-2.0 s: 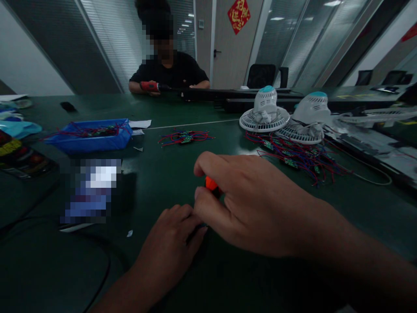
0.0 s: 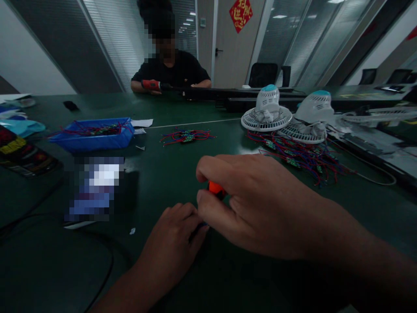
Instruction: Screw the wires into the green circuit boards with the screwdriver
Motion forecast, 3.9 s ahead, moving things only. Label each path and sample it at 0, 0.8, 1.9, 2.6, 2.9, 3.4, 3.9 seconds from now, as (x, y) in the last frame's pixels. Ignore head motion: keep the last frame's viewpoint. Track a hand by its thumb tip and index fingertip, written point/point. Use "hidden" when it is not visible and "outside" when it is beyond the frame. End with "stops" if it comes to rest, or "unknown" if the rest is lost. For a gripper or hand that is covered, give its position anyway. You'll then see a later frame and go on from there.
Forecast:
right hand: (199, 193)/(212, 195) (198, 193)/(209, 190) (185, 194)/(213, 194) (207, 194)/(210, 191) (187, 195)/(215, 196) (204, 188)/(200, 169) (189, 192)/(208, 189)

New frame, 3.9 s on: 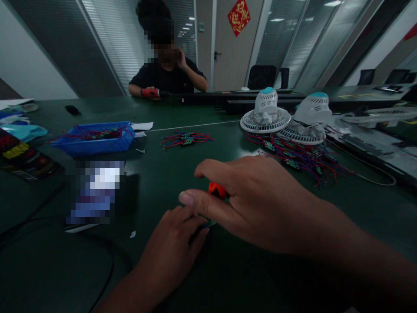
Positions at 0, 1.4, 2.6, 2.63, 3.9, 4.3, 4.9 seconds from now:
orange and black screwdriver: (217, 190) (221, 188) (221, 187) (221, 187) (224, 189) (238, 176) (222, 197)
left hand: (202, 230)/(208, 229) (203, 229)/(208, 230) (202, 230)/(207, 230) (202, 230)/(207, 230) (201, 230)/(208, 231) (202, 229)/(208, 228) (199, 225)/(204, 220)
right hand: (188, 195)/(207, 191) (205, 190)/(203, 171) (213, 192)/(201, 165) (214, 193)/(201, 165) (221, 198)/(205, 164) (231, 178)/(222, 165) (220, 214)/(208, 204)

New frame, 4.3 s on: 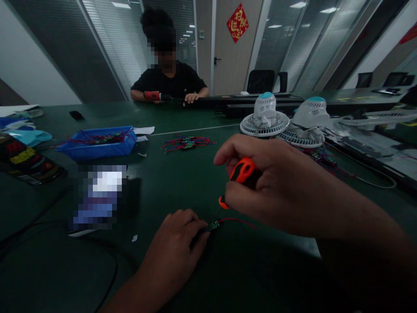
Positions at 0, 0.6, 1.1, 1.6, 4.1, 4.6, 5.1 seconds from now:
orange and black screwdriver: (237, 181) (222, 201) hidden hidden hidden hidden hidden
green circuit board with wires: (214, 225) (211, 222) (204, 221) (201, 224) hidden hidden hidden
left hand: (203, 232)/(209, 232) (200, 229)/(205, 223) (199, 229)/(205, 229) (196, 232)/(200, 232) unknown
right hand: (230, 182)/(222, 170) (221, 218)/(209, 207) (215, 226)/(213, 223) (212, 225)/(211, 224) (279, 148)/(278, 144) (291, 172)/(289, 165) (265, 193)/(267, 192)

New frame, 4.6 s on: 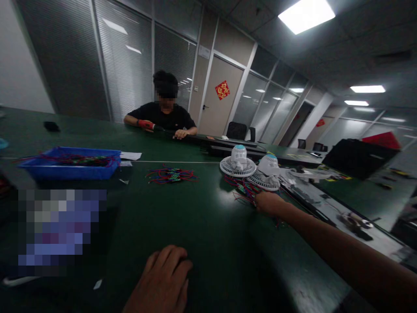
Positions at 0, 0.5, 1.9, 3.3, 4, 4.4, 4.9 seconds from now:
orange and black screwdriver: hidden hidden (191, 217) (188, 225) (191, 214) (187, 218) (188, 214)
green circuit board with wires: hidden (232, 225) (186, 253) (186, 251) (186, 251) (183, 254) (180, 256)
left hand: (181, 281)/(195, 270) (186, 281)/(197, 263) (174, 261)/(180, 263) (173, 260)/(181, 258) stops
right hand: (257, 211)/(256, 204) (237, 229)/(239, 228) (187, 198)/(182, 201) (179, 213)/(176, 210) (175, 191)/(180, 209) (170, 200)/(171, 211) (180, 215)/(183, 212)

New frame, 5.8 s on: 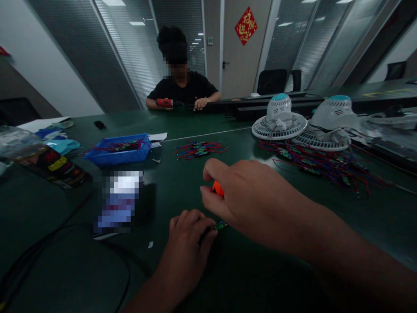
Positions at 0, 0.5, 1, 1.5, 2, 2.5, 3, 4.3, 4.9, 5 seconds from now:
right hand: (205, 188)/(209, 184) (206, 190)/(213, 190) (206, 190)/(210, 185) (196, 185)/(214, 190) (207, 186)/(210, 184) (198, 184)/(215, 194) (208, 188)/(216, 195) (192, 189)/(214, 192) (210, 192)/(210, 180) (210, 194)/(211, 185)

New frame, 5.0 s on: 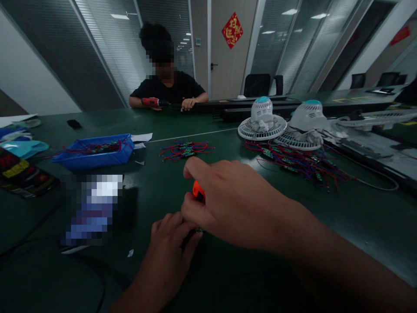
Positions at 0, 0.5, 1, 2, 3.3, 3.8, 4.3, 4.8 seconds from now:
right hand: (190, 195)/(192, 186) (189, 186)/(196, 191) (178, 185)/(196, 191) (175, 190)/(200, 196) (179, 185)/(205, 201) (196, 190)/(193, 177) (182, 185)/(200, 194) (194, 192)/(197, 181)

